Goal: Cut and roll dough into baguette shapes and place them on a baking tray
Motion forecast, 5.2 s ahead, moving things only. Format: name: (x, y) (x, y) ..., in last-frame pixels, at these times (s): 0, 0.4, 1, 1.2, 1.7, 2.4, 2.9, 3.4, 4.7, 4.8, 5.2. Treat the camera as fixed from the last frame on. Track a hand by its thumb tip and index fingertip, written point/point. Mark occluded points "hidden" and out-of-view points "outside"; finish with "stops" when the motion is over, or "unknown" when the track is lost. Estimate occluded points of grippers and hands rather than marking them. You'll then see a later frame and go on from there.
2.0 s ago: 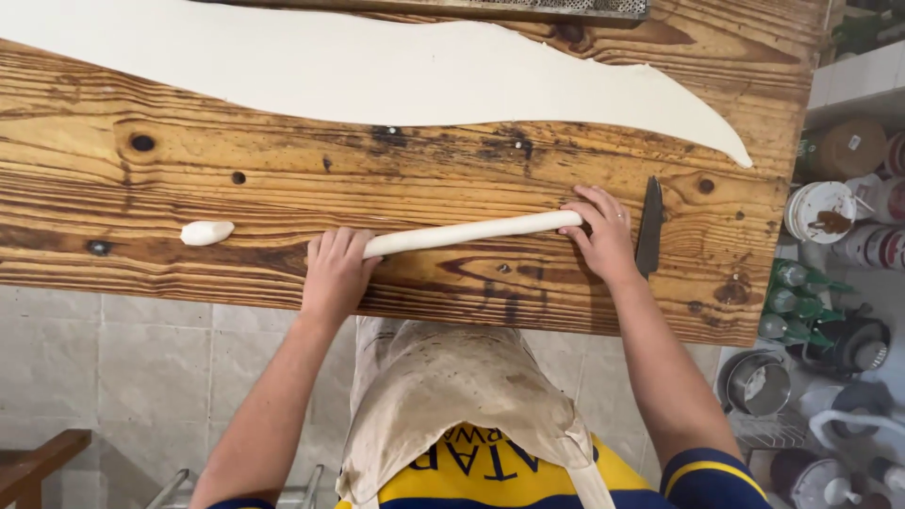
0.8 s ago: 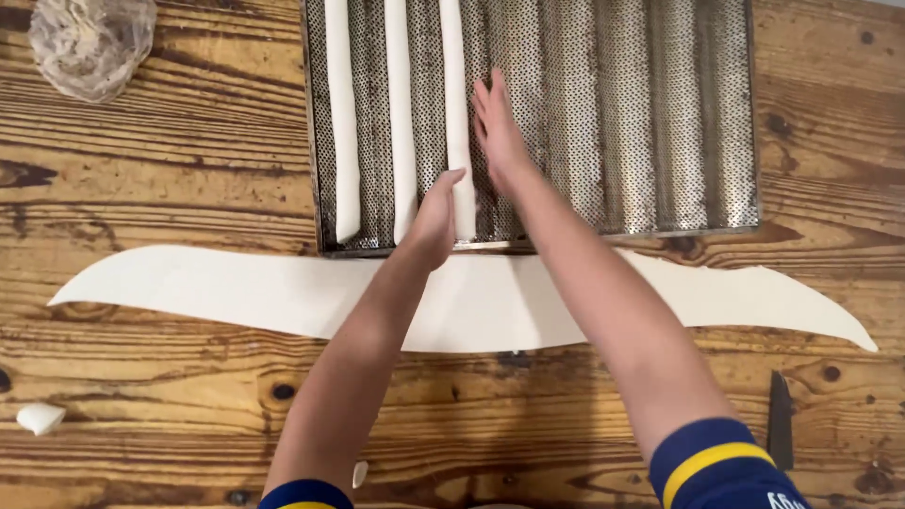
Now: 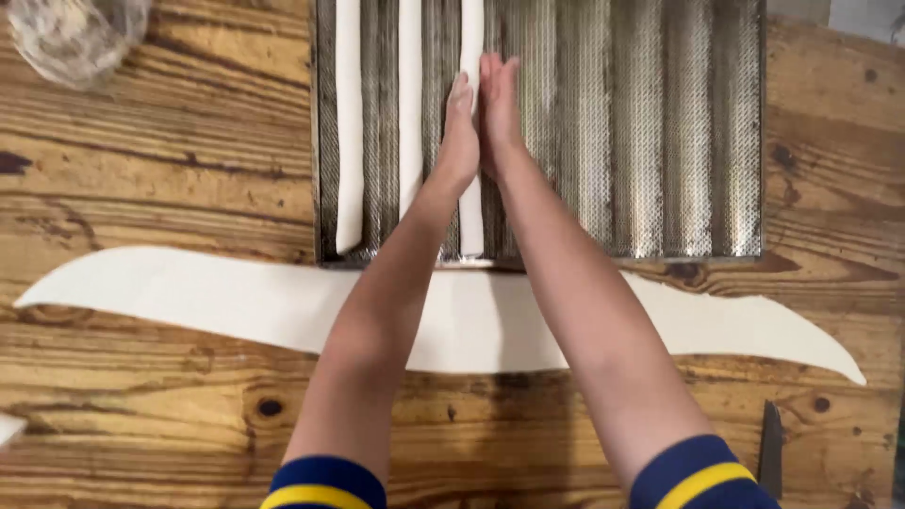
long dough sheet: (460, 320) (460, 320) (460, 320) (460, 320) (460, 320) (460, 320) (437, 313) (469, 312) (504, 297) (523, 295) (516, 277)
small dough scrap: (7, 428) (7, 428) (7, 428) (7, 428) (11, 407) outside stops
left hand: (460, 96)/(457, 75) (383, 373)/(383, 326) (295, 491)/(313, 473) outside (7, 426)/outside (111, 385)/(105, 331) (123, 323)/(128, 266) (185, 325)/(200, 272) (375, 365)/(395, 323) (384, 362)/(403, 319) (434, 367)/(454, 325)
right hand: (518, 62)/(491, 55) (539, 323)/(533, 289) (524, 450)/(525, 418) (529, 452)/(529, 422) (519, 461)/(530, 434) (129, 391)/(137, 340) (135, 319)/(154, 267) (246, 294)/(279, 248) (418, 326)/(444, 290) (444, 311)/(473, 273) (505, 306)/(545, 271)

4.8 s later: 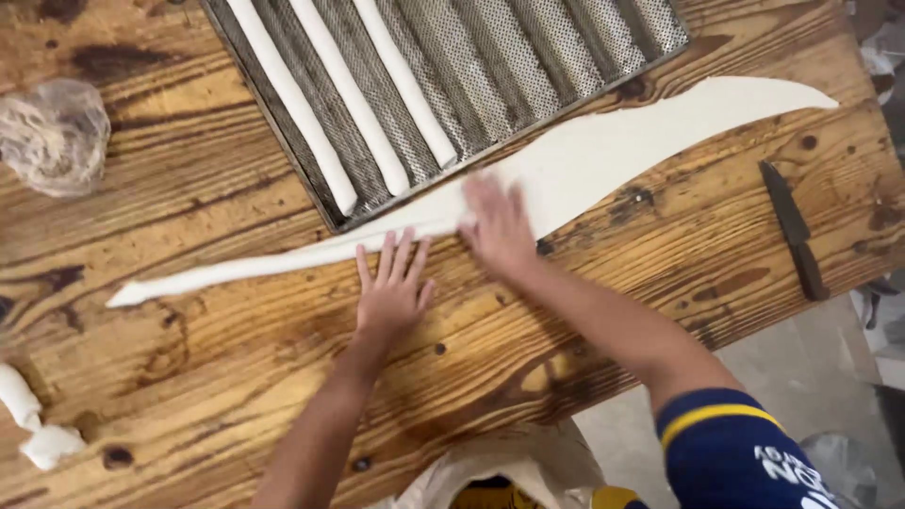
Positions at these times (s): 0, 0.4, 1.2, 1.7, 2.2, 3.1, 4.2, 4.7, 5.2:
dark kitchen knife: (795, 232) (795, 232) (795, 232) (795, 232) (795, 232) (795, 232) hidden (516, 196) (340, 231)
long dough sheet: (523, 191) (510, 180) (524, 175) (505, 187) (496, 191) (495, 192) (492, 173) (467, 194) (474, 186)
left hand: (435, 281)/(432, 239) (476, 267)/(475, 224) (568, 225)/(565, 181) (603, 191)/(599, 147) (639, 163)/(638, 115) (664, 146)/(676, 97) (303, 257)/(275, 240) (292, 263)/(252, 239) (272, 265)/(219, 252)
right hand: (461, 221)/(469, 179) (508, 190)/(524, 144) (578, 168)/(586, 123) (612, 133)/(619, 91) (655, 104)/(670, 58) (718, 64)/(726, 23) unknown

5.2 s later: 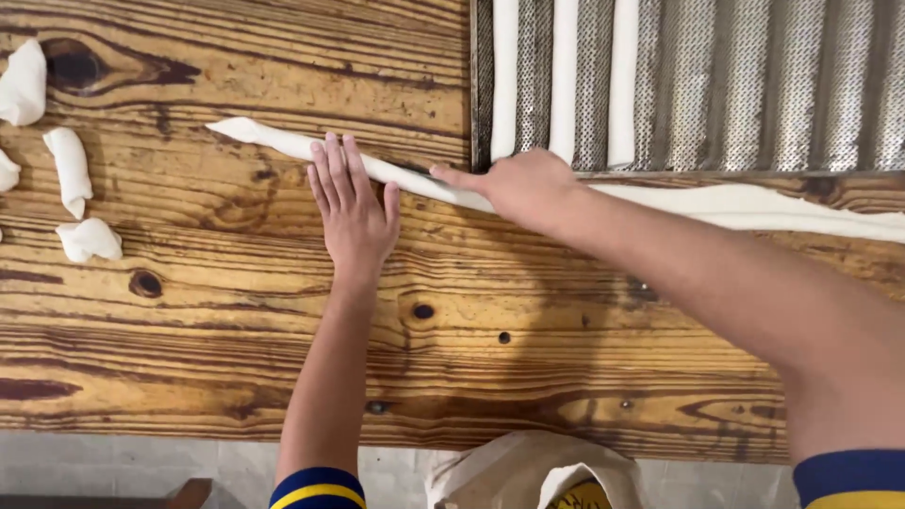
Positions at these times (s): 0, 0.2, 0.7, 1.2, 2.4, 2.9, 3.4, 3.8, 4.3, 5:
dark kitchen knife: (460, 178) (488, 184) (686, 218) outside (889, 402) (899, 440) (788, 369) (729, 390) (728, 421) (875, 460)
long dough sheet: (608, 202) (631, 200) (534, 201) (574, 198) (618, 196) (591, 206) stops
flat triangular dough offcut: hidden hidden hidden hidden outside (767, 471) (681, 476) (296, 401) hidden hidden
left hand: (393, 183)/(346, 140) (396, 183)/(350, 141) (418, 200)/(377, 164) (656, 270)/(641, 227) outside (825, 438)/(830, 444) outside/(687, 470) (264, 436)/(296, 367) (641, 347)/(637, 304) outside
right hand: (501, 194)/(448, 181) (537, 202)/(482, 193) (753, 218)/(656, 217) outside outside outside (777, 392)/(819, 358) (716, 411)/(760, 381) (735, 440)/(753, 413) outside

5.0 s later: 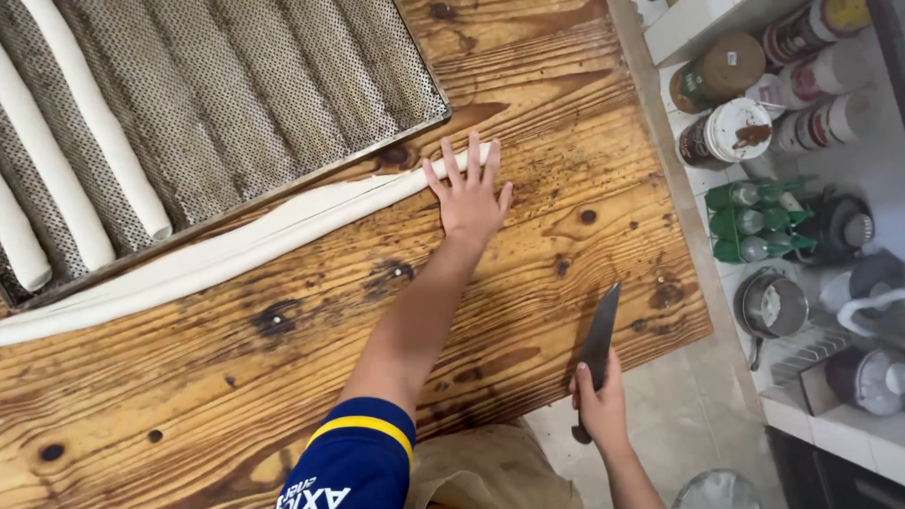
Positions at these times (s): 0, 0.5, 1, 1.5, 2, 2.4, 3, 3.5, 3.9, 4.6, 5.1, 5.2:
dark kitchen knife: (594, 361) (509, 222) (409, 174) (411, 174) (299, 311) (201, 351) (120, 300) (104, 307) outside outside (194, 508) (224, 481)
left hand: (515, 185)/(496, 141) (476, 231)/(472, 192) (357, 280)/(342, 268) (328, 209)/(264, 202) (209, 315)/(205, 301) (84, 467)/(106, 459) outside (3, 342)/outside outside outside outside outside
right hand: (582, 362)/(591, 339) (522, 242)/(515, 209) (428, 188)/(415, 172) (432, 184)/(418, 171) (292, 319)/(294, 268) (202, 376)/(189, 311) (173, 316)/(135, 305) (137, 327)/(118, 308) outside outside outside/(197, 490) outside/(228, 471)

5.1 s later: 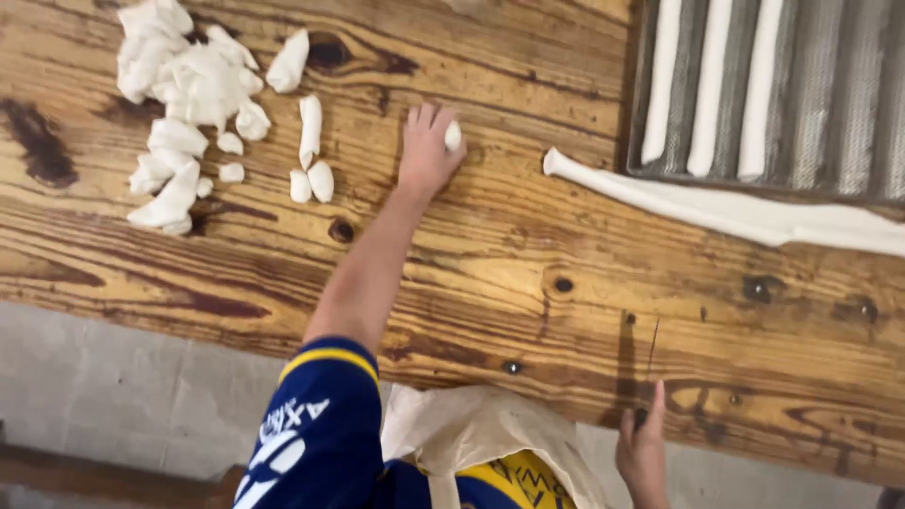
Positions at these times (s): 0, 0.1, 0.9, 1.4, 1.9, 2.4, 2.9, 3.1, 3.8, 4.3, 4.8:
dark kitchen knife: (651, 389) (662, 381) (747, 368) stops
pointed rolled dough offcut: (450, 136) (441, 148) (334, 101) stops
shaped dough roll: hidden hidden (647, 194) (589, 262) (538, 260) (526, 279) (521, 288) (534, 251) (525, 251) (524, 261) (516, 327)
left hand: (460, 145)/(451, 117) (445, 151)/(438, 127) (612, 209)/(628, 165) (537, 220)/(525, 213) (596, 286)/(595, 232) (554, 305)/(558, 251) (516, 311)/(520, 261) (531, 235)/(529, 186) (495, 237)/(484, 186) (470, 238)/(477, 196) (413, 320)/(426, 286)
right hand: (631, 406)/(659, 377) (654, 405)/(678, 377) (724, 242)/(756, 211) (682, 290)/(677, 284) (579, 267)/(600, 231) (586, 307)/(606, 270) (605, 328)/(631, 293) (635, 273)/(667, 243) (643, 277)/(676, 244) (648, 269)/(676, 235) (612, 361)/(623, 326)

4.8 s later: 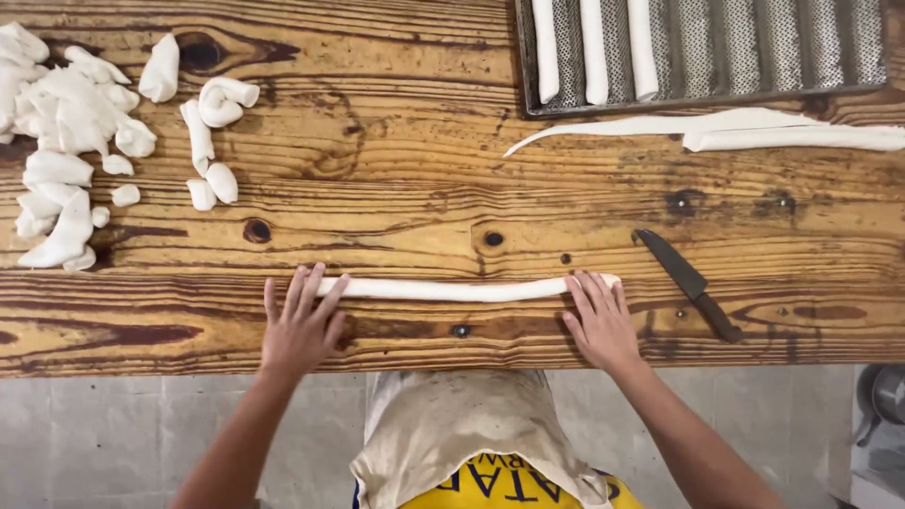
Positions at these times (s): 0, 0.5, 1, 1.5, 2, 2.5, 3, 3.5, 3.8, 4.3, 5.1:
dark kitchen knife: (690, 283) (690, 283) (690, 283) (690, 283) (690, 283) (691, 283) (539, 273) (509, 279) (528, 278) (593, 296) (607, 268)
shaped dough roll: (464, 293) (470, 226) (465, 218) (456, 231) (458, 273) (453, 277) (453, 277) (453, 277) (453, 277) (451, 266) (444, 259)
left hand: (352, 305)/(357, 268) (391, 261)/(393, 218) (504, 232)/(497, 180) (455, 249)/(462, 204) (406, 304)/(404, 266) (407, 269)/(364, 229) (426, 273)/(363, 219) (424, 276)/(361, 220) (421, 273)/(377, 228) (536, 317)/(547, 275) (523, 302)/(538, 265)
right hand: (562, 305)/(566, 269) (542, 245)/(543, 206) (514, 221)/(520, 182) (529, 249)/(528, 213) (571, 304)/(569, 274) (689, 297)/(708, 280) (568, 289)/(560, 272) (525, 289)/(516, 276) (546, 305)/(538, 284) (586, 327)/(606, 283) (588, 289)/(613, 266)

